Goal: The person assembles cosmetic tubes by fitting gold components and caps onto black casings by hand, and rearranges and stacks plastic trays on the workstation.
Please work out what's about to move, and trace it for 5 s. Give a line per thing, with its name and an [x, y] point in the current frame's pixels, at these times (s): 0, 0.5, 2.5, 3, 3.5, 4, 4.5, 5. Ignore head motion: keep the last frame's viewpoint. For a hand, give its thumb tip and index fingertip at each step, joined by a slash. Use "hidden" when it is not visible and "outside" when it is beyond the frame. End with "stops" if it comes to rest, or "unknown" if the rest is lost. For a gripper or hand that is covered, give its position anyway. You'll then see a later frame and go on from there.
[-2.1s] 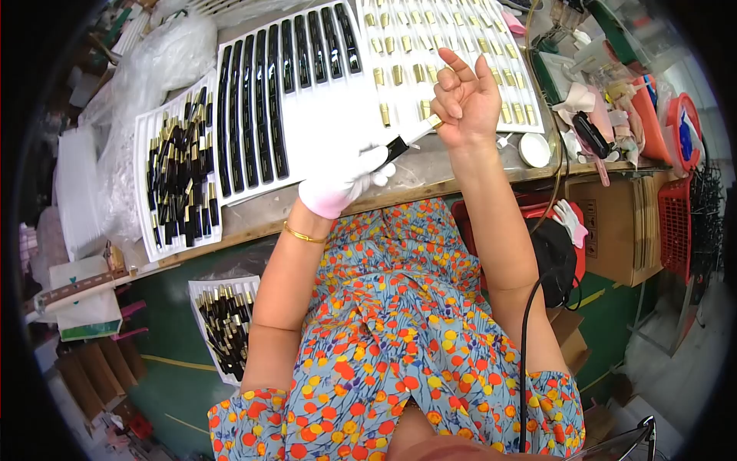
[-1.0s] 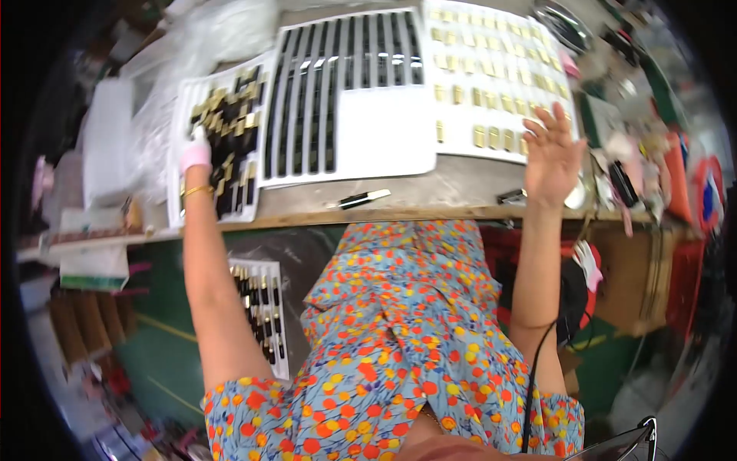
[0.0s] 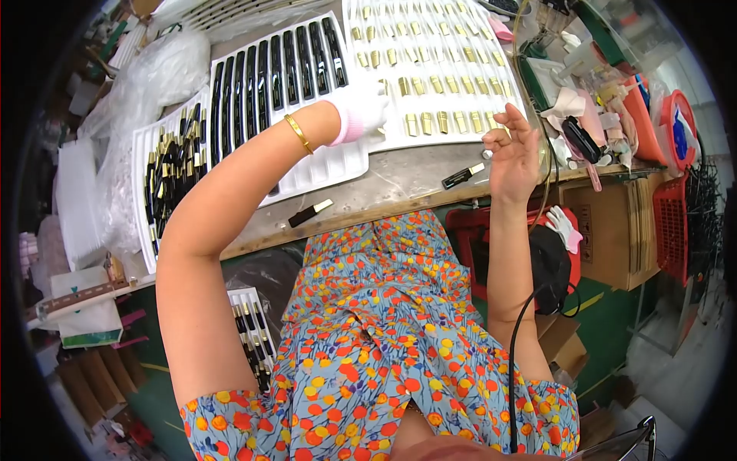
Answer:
black tube casing: [278, 95] [278, 95] [278, 95] [278, 95] [278, 88] [335, 127] [379, 169] [388, 166]
gold and white tube insert: [379, 124] [378, 112] [439, 184] [467, 155] [497, 176] [457, 147] [416, 144] [404, 156]
left hand: [374, 117]/[374, 112] [370, 117]/[390, 110] [308, 108]/[309, 106] [273, 92]/[271, 94] [278, 97]/[272, 95] [327, 123]/[343, 115] [372, 163]/[383, 148] [381, 164]/[390, 149]
right hand: [537, 132]/[507, 107] [451, 167]/[408, 135] [477, 103]/[433, 107] [525, 115]/[499, 99] [550, 123]/[537, 109] [536, 91]/[490, 75] [489, 73]/[434, 71] [477, 93]/[398, 102]

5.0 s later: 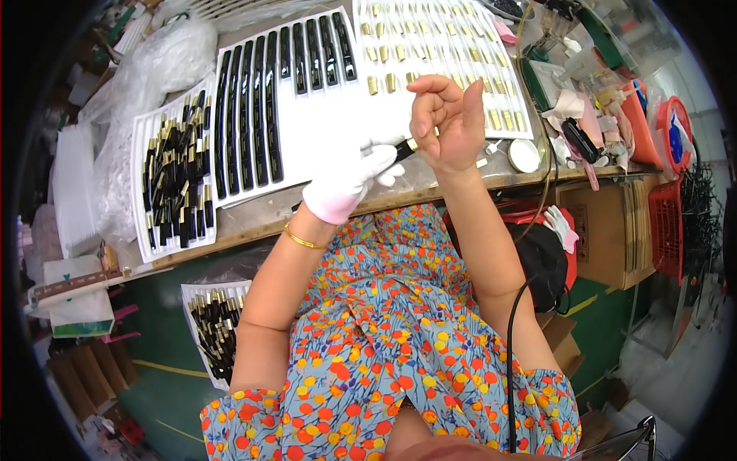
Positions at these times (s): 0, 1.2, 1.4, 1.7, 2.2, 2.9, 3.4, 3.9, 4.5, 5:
left hand: [392, 149]/[400, 137] [152, 154]/[149, 128] [190, 141]/[187, 113] [237, 135]/[234, 107] [304, 132]/[304, 104] [392, 122]/[412, 110] [438, 121]/[444, 106] [421, 114]/[430, 108] [394, 105]/[414, 100] [428, 110]/[422, 102]
right hand: [488, 85]/[414, 89] [470, 90]/[296, 39] [482, 105]/[325, 49] [479, 120]/[345, 65] [482, 122]/[363, 71] [492, 119]/[378, 60] [535, 100]/[443, 38] [529, 172]/[529, 157] [526, 160]/[527, 153] [564, 161]/[549, 144]

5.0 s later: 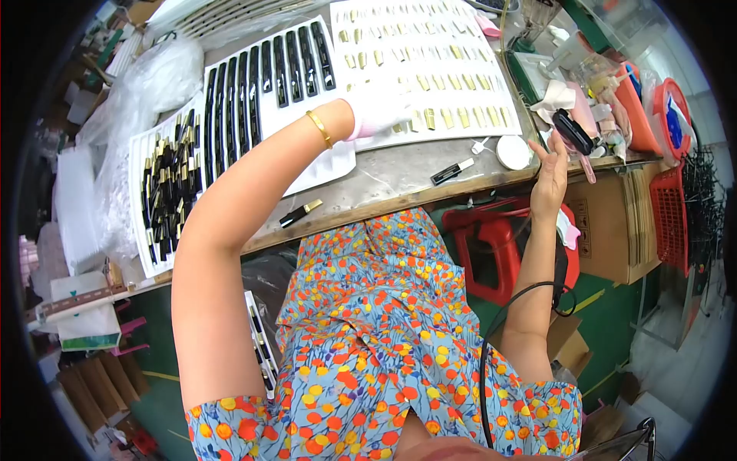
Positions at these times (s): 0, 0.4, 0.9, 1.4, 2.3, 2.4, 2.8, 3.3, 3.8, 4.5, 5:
black tube casing: [282, 93] [282, 93] [282, 93] [282, 93] [282, 93] [282, 93] [282, 93] [282, 93] [328, 118] [363, 167] [196, 148]
gold and white tube insert: [398, 124] [359, 126] [334, 147] [335, 149] [344, 151] [348, 152] [384, 186] [406, 175] [427, 148] [400, 145] [208, 134]
left hand: [408, 114]/[403, 105] [367, 120]/[373, 109] [310, 141]/[328, 127] [311, 146]/[329, 126] [344, 162]/[348, 142] [337, 155]/[346, 145] [361, 172]/[366, 163] [278, 93]/[276, 94] [315, 124]/[327, 113] [345, 167]/[354, 153] [194, 164]/[197, 155]
right hand: [553, 154]/[537, 138] [477, 147]/[432, 139] [356, 198]/[328, 174] [418, 154]/[335, 168] [348, 188]/[336, 157] [383, 154]/[353, 126] [411, 99]/[359, 110] [449, 106]/[407, 105] [490, 93]/[447, 81] [459, 74]/[404, 72] [436, 92]/[374, 67]

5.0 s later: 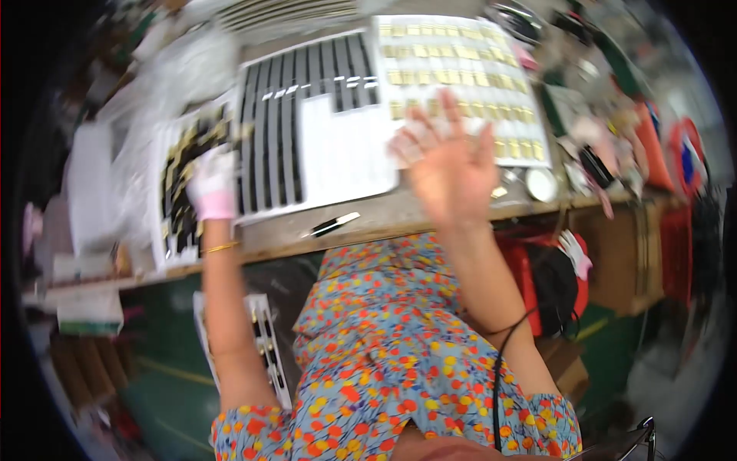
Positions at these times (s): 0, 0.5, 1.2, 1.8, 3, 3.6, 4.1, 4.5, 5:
gold and white tube insert: [455, 145] [455, 145] [455, 145] [456, 118] [417, 171] [417, 173] [431, 179] [448, 221] [451, 217]
left hand: [226, 160]/[231, 151] [256, 131]/[251, 116] [451, 142]/[459, 141] [453, 129]/[455, 118] [403, 156]/[411, 151] [417, 172]/[424, 153] [423, 185]/[433, 174] [414, 176]/[421, 182] [345, 101]/[333, 97]
right hand: [492, 127]/[436, 93] [474, 203]/[196, 311] [561, 209]/[546, 178] [544, 192]/[542, 188] [474, 215]/[416, 203] [435, 230]/[418, 191] [479, 191]/[449, 151] [489, 139]/[442, 147] [503, 155]/[463, 156]

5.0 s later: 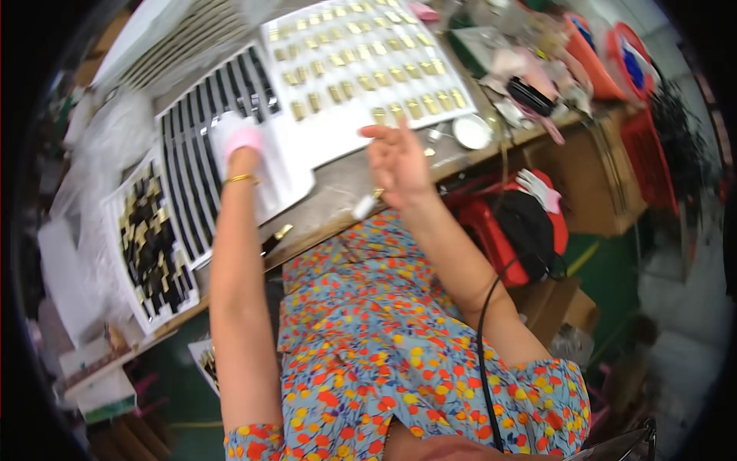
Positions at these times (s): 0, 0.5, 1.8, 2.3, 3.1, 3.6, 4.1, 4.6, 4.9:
black tube casing: [245, 113] [241, 117] [181, 205] hidden hidden hidden hidden hidden hidden
gold and white tube insert: [372, 199] [372, 195] [196, 187] hidden hidden hidden hidden hidden hidden
black tube casing: [258, 108] [258, 108] [258, 108] [258, 108] [258, 108] [254, 107] [267, 117] [297, 154] [315, 145]
left hand: [250, 121]/[239, 120] [247, 118]/[237, 118] [187, 217]/[191, 210] [178, 158]/[172, 153] [262, 112]/[254, 113] [260, 117]/[250, 111] [270, 129]/[269, 119] [285, 165]/[298, 143] [322, 151]/[325, 136]
right hand: [405, 118]/[362, 134] [409, 117]/[363, 133] [361, 110]/[308, 103] [482, 125]/[462, 112] [471, 141]/[471, 135] [473, 134]/[471, 137] [466, 123]/[445, 116] [396, 140]/[365, 131] [432, 92]/[414, 88]

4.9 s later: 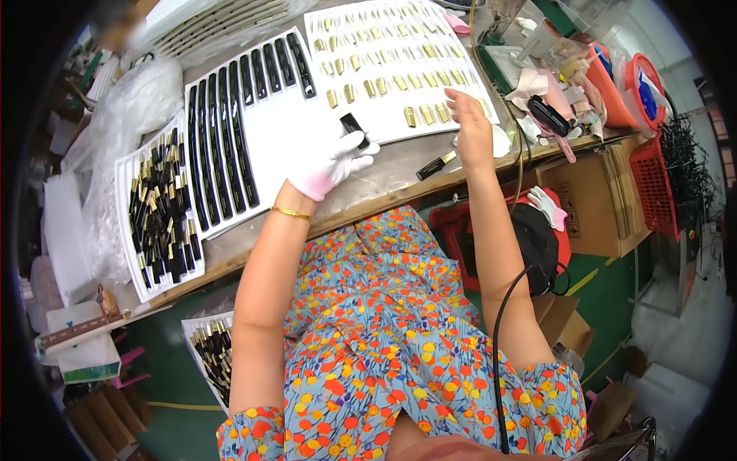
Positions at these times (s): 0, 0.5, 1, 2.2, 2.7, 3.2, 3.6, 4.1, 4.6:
black tube casing: [354, 129] [406, 128] [407, 129] [333, 139] [346, 144] [366, 165] [371, 172] [379, 183] [380, 183]
gold and white tube insert: [410, 116] [410, 116] [414, 117] [354, 140] [367, 146] [387, 180] [403, 184] [406, 147] [399, 159]
left hand: [359, 136]/[363, 123] [413, 119]/[419, 109] [416, 113]/[408, 105] [343, 140]/[356, 130] [357, 144]/[369, 136] [378, 169]/[389, 172] [383, 175]/[395, 187] [372, 165]/[395, 186] [375, 182]/[385, 194]
right hand: [467, 97]/[449, 92] [498, 114]/[486, 104] [507, 121]/[495, 111] [395, 184]/[356, 169] [423, 178]/[376, 158] [427, 134]/[389, 118] [443, 104]/[392, 111] [463, 90]/[422, 87] [454, 84]/[405, 90]

